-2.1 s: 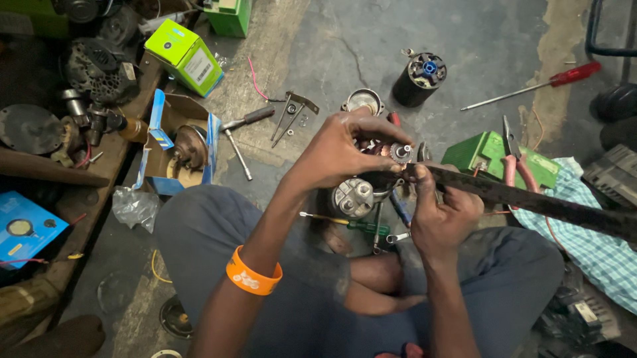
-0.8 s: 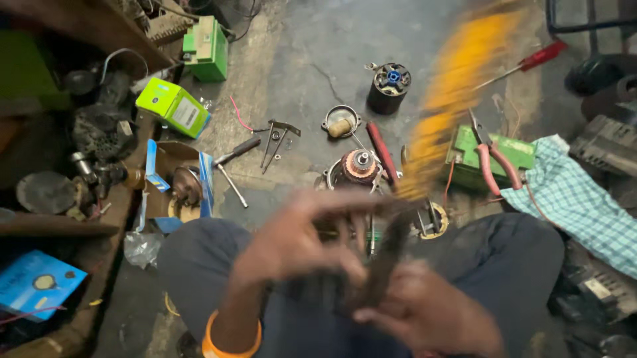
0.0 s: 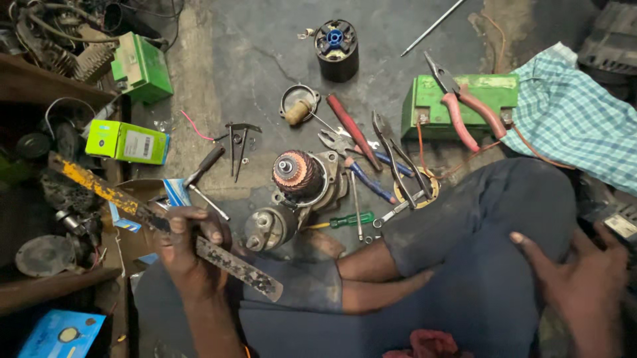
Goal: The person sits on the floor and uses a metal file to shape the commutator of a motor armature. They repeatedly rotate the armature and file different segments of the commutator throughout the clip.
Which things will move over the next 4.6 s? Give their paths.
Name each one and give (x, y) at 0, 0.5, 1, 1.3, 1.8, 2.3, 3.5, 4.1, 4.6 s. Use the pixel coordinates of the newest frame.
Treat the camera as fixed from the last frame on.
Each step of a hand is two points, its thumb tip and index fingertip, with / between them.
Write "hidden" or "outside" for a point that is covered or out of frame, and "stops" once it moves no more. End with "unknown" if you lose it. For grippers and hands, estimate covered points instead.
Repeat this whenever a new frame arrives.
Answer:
long flat metal file blade with yellow paint: (159, 225) (127, 214) (390, 35) (416, 54) (432, 133) (460, 148) (478, 134) (465, 128) (464, 127)
motor armature with copper commutator: (297, 173) (297, 173) (297, 173) (306, 159) (299, 160) (296, 168) stops
left hand: (177, 222)/(199, 218) (216, 227)/(226, 211) (308, 170)/(307, 105) (304, 179)/(309, 134) (303, 180)/(321, 138) (311, 186)/(316, 152) stops
right hand: (517, 243)/(559, 226) (458, 257)/(456, 217) (388, 143)/(362, 167) (383, 143)/(367, 149) (363, 172)/(359, 159) (337, 174)/(336, 165) (341, 167)/(337, 159) (335, 168)/(333, 161) (333, 164)/(330, 160)

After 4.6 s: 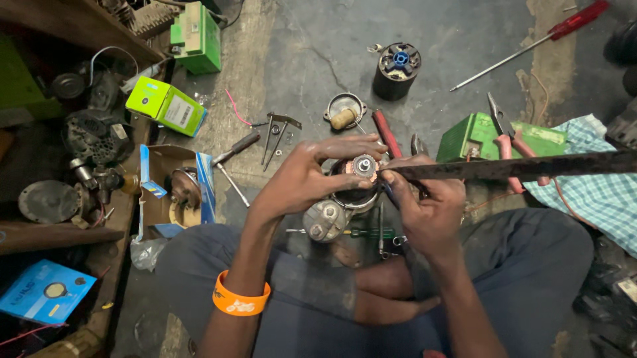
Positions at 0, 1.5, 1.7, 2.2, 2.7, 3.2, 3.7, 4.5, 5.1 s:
long flat metal file blade with yellow paint: (527, 167) (553, 159) (568, 139) (546, 176) (543, 180) (550, 177) (547, 177) (544, 181) (545, 159)
right hand: (389, 173)/(387, 168) (386, 173)/(384, 169) (409, 161)/(398, 160) (390, 181)/(387, 172) (387, 178)/(384, 172) (390, 180)/(384, 176) (392, 181)/(387, 176) (387, 178)/(384, 172) (388, 174)/(384, 166)

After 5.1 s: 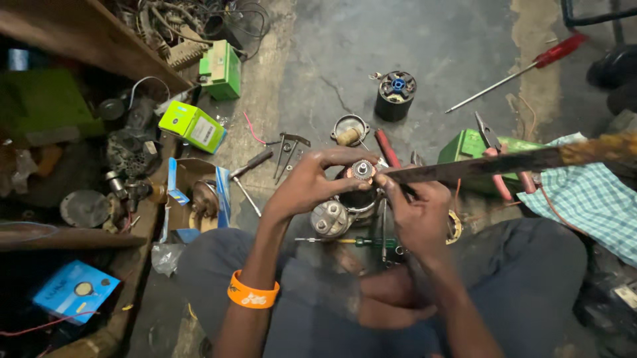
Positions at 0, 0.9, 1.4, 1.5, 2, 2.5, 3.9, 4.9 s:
long flat metal file blade with yellow paint: (518, 162) (518, 174) (514, 192) (515, 177) (516, 176) (514, 177) (516, 188) (508, 185)
left hand: (366, 189)/(374, 158) (364, 194)/(373, 165) (364, 194)/(374, 166) (365, 194)/(373, 165) (364, 194)/(375, 167) (364, 196)/(374, 167) (363, 191)/(376, 165) (365, 199)/(369, 174)
right hand: (384, 176)/(380, 170) (388, 184)/(384, 177) (384, 185)/(384, 179) (384, 185)/(382, 179) (388, 182)/(383, 177) (389, 184)/(385, 178) (385, 187)/(385, 181) (393, 187)/(390, 184)

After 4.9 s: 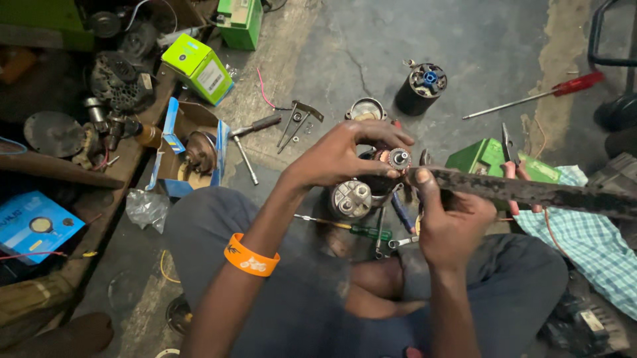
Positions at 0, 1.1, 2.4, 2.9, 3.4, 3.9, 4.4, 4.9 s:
long flat metal file blade with yellow paint: (547, 195) (547, 202) (586, 199) (578, 206) (561, 225) (584, 209) (574, 201) (559, 213)
left hand: (394, 180)/(402, 155) (396, 175)/(397, 153) (398, 174)/(415, 148) (399, 176)/(416, 146) (399, 172)/(417, 145) (402, 175)/(418, 144) (400, 179)/(413, 147) (398, 178)/(411, 148)

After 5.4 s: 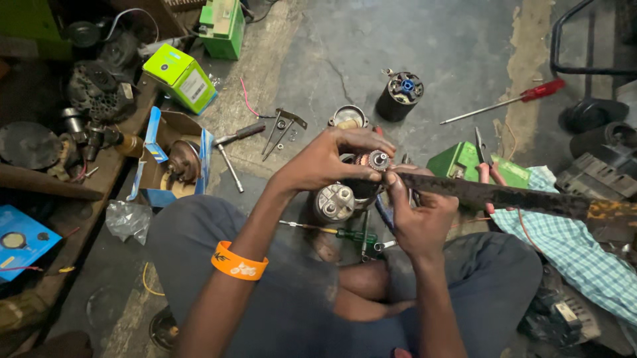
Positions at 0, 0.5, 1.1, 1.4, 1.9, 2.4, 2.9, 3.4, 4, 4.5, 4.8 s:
long flat metal file blade with yellow paint: (532, 201) (524, 199) (528, 171) (521, 193) (520, 221) (518, 194) (507, 189) (518, 193) (509, 187) (508, 210) (508, 211)
right hand: (393, 176)/(392, 170) (392, 174)/(393, 170) (402, 176)/(399, 173) (390, 181)/(391, 173) (414, 161)/(412, 156) (394, 178)/(394, 176) (386, 176)/(391, 175) (416, 170)/(415, 167) (394, 178)/(395, 174) (391, 177)/(391, 174) (389, 176)/(391, 175)

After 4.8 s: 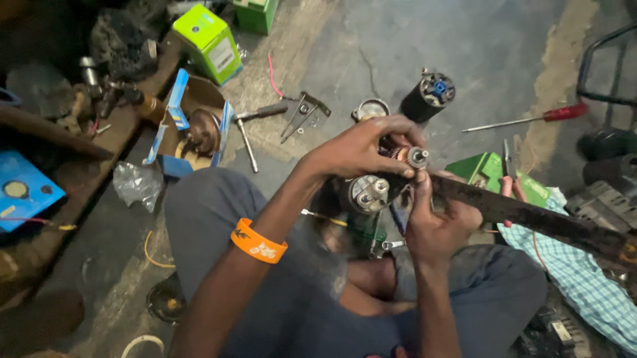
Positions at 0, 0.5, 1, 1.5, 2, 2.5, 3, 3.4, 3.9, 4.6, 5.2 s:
long flat metal file blade with yellow paint: (547, 223) (552, 217) (552, 196) (546, 216) (552, 217) outside (433, 164) (245, 120) (238, 143) (462, 219) (514, 204)
left hand: (408, 177)/(419, 147) (410, 180)/(420, 150) (406, 180)/(428, 151) (407, 179)/(427, 145) (408, 184)/(426, 148) (299, 156)/(282, 103) (378, 263)/(376, 242) (316, 220)/(339, 226) (299, 222)/(320, 224) (476, 283)/(467, 268) (387, 289)/(405, 261)
right hand: (424, 173)/(426, 172) (454, 170)/(458, 184) (433, 172)/(429, 167) (431, 174)/(430, 169) (433, 173)/(429, 171) (496, 187)/(492, 182) (402, 271)/(402, 259) (489, 298)/(512, 272) (481, 296)/(505, 289) (386, 315)/(391, 282) (470, 204)/(464, 193)

